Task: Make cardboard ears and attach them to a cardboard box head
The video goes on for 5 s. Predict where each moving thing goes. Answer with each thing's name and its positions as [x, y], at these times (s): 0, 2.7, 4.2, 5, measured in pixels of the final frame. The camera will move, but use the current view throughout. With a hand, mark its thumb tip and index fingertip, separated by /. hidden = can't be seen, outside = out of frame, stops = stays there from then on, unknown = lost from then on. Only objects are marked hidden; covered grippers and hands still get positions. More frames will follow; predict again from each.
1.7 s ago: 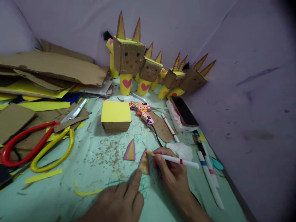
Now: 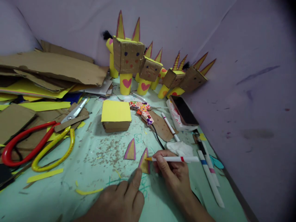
left hand: [132, 198]/[134, 202] [130, 193]/[131, 200] [126, 197]/[132, 206] [122, 188]/[132, 191]

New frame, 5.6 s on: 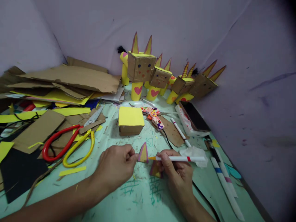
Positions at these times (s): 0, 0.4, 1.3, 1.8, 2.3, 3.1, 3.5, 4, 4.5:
white marker with yellow tip: [178, 158] [175, 158] [169, 162] [171, 160] [170, 159] [170, 154] stops
right hand: [161, 153]/[157, 161] [159, 154]/[155, 161] [152, 159]/[148, 163] [154, 157]/[151, 165] [154, 153]/[150, 153] [154, 150]/[152, 151] [154, 150]/[151, 152] [154, 152]/[151, 155] [155, 150]/[152, 152]

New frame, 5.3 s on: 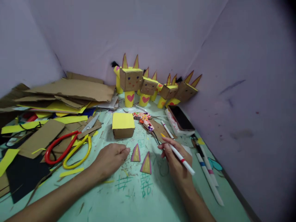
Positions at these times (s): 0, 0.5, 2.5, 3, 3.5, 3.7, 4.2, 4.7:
white marker with yellow tip: [178, 154] [183, 161] hidden [203, 180] [213, 180] [210, 175] [208, 164] [208, 164]
white marker cap: hidden [115, 148] [135, 173] [159, 166] [195, 154] [197, 153] [201, 154] [201, 154]
left hand: [129, 150]/[119, 160] [125, 151]/[125, 146] [134, 172]/[133, 182] unknown
right hand: [165, 145]/[161, 139] [163, 148]/[155, 142] unknown

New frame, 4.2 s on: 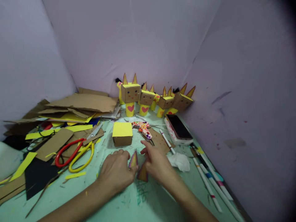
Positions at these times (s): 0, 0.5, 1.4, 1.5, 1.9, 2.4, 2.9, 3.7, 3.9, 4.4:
purple-edged cardboard ear: [134, 162] [134, 159] [108, 115] [109, 118] [121, 127] [122, 128] stops
cardboard box with yellow top: [123, 133] [123, 133] [123, 135] [124, 137] [126, 142] stops
left hand: [134, 160]/[130, 163] [132, 157]/[131, 161] [107, 115]/[107, 116] [108, 117]/[108, 118] [120, 128]/[120, 128] [123, 128]/[123, 128] [123, 129]/[121, 129] [120, 132]/[120, 134] stops
right hand: [147, 162]/[141, 143] [139, 155]/[136, 143] [123, 144]/[123, 117] [124, 146]/[124, 118] [128, 151]/[128, 122] [130, 128]/[129, 118] [127, 131]/[127, 120] [148, 124]/[147, 119] [165, 133]/[165, 136] [141, 127]/[141, 127]

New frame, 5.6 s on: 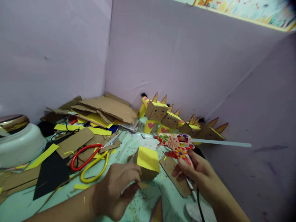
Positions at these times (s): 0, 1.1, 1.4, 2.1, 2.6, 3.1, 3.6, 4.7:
purple-edged cardboard ear: [142, 184] [128, 146] [128, 147] [128, 146] [127, 146] [128, 144] [127, 146] [130, 153]
floral hot glue gun: [178, 147] [183, 152] [158, 150] [146, 149] [147, 147] [170, 167] [169, 160] [185, 153]
left hand: [133, 185]/[144, 185] [130, 151]/[128, 151] [129, 152]/[128, 154] [128, 152]/[129, 151] [128, 151]/[127, 151] [129, 149]/[129, 150] [131, 150]/[129, 152] [137, 159]/[130, 160]
right hand: [176, 159]/[172, 160] [177, 162]/[170, 147] [164, 162]/[159, 151] [159, 162]/[153, 152] [163, 159]/[162, 153] [167, 177]/[172, 172] [159, 167]/[162, 156] [163, 155]/[164, 149]

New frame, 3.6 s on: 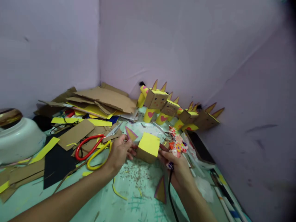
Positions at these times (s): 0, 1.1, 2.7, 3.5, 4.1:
purple-edged cardboard ear: [131, 134] [135, 140] [143, 123] [141, 120] [140, 119]
floral hot glue gun: [177, 143] [178, 134] [182, 134] [162, 134] [159, 133]
left hand: [136, 137]/[133, 140] [143, 145]/[136, 146] [140, 128]/[138, 130] [135, 126]/[135, 129] [135, 124]/[135, 127]
right hand: [163, 152]/[165, 142] [167, 141]/[166, 136] [177, 144]/[176, 145] [162, 144]/[163, 143] [161, 144]/[163, 144]

